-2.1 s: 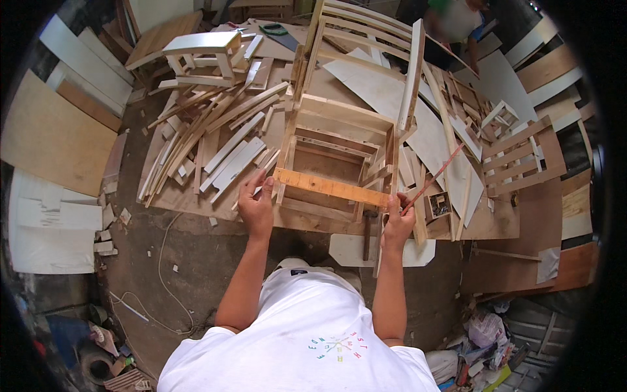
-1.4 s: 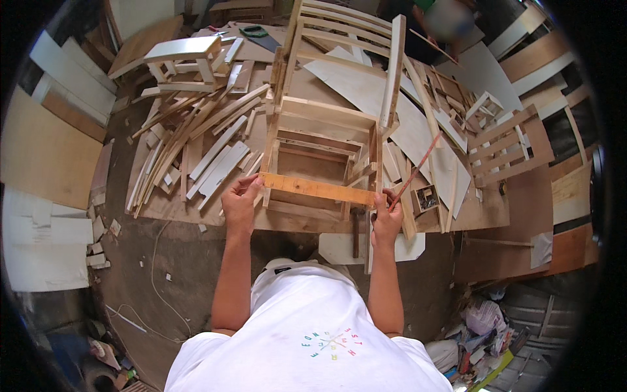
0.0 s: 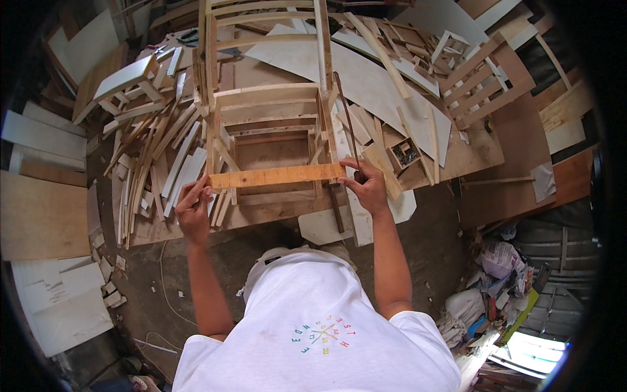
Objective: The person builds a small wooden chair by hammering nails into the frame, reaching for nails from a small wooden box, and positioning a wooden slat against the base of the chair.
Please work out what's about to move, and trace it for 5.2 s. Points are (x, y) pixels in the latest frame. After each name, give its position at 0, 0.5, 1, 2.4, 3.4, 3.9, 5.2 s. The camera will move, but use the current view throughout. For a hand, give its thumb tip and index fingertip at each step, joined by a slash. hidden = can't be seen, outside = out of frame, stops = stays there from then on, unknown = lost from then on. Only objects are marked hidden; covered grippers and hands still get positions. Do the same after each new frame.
orange wooden slat: (277, 175) (276, 177) (277, 176) (300, 160) (277, 182) (276, 177) (273, 178)
thin red hacksaw blade: (348, 124) (353, 125) (350, 124) hidden (379, 119) hidden (340, 138)
right hand: (337, 182)/(341, 162) (339, 181)/(343, 163) (340, 181)/(344, 162) (245, 107)/(250, 104) (342, 170)/(350, 158) (332, 185)/(339, 163) (335, 185)/(343, 169)

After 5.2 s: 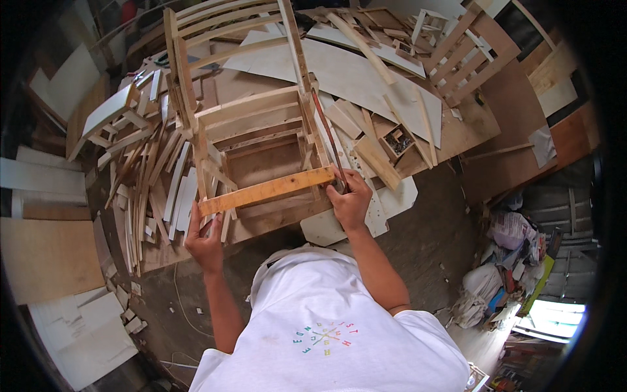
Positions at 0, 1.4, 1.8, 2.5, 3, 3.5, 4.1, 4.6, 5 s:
thin red hacksaw blade: (328, 138) hidden (332, 131) (348, 128) (347, 126) (360, 126) (375, 126) (372, 124) (357, 121)
left hand: (211, 216)/(194, 201) (213, 216)/(200, 196) (213, 216)/(197, 196) (212, 215)/(197, 196) (212, 215)/(199, 196) (204, 205)/(200, 198) stops
right hand: (329, 187)/(335, 170) (332, 186)/(339, 164) (332, 183)/(340, 163) (331, 183)/(338, 166) (329, 182)/(338, 168) (331, 181)/(336, 169) (334, 168)/(333, 162) (329, 174)/(332, 164) (330, 183)/(337, 160)

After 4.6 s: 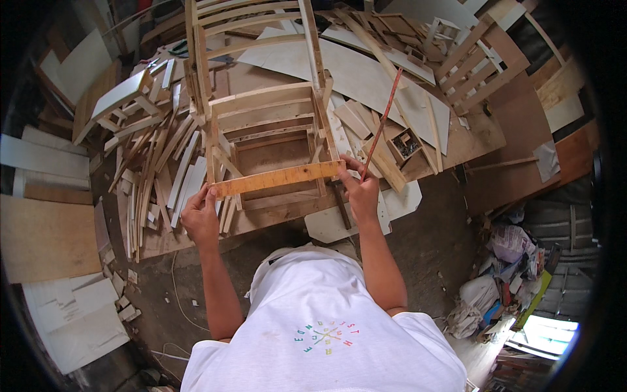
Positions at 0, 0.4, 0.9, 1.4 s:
thin red hacksaw blade: (382, 123) (367, 120) (337, 133) (328, 136)

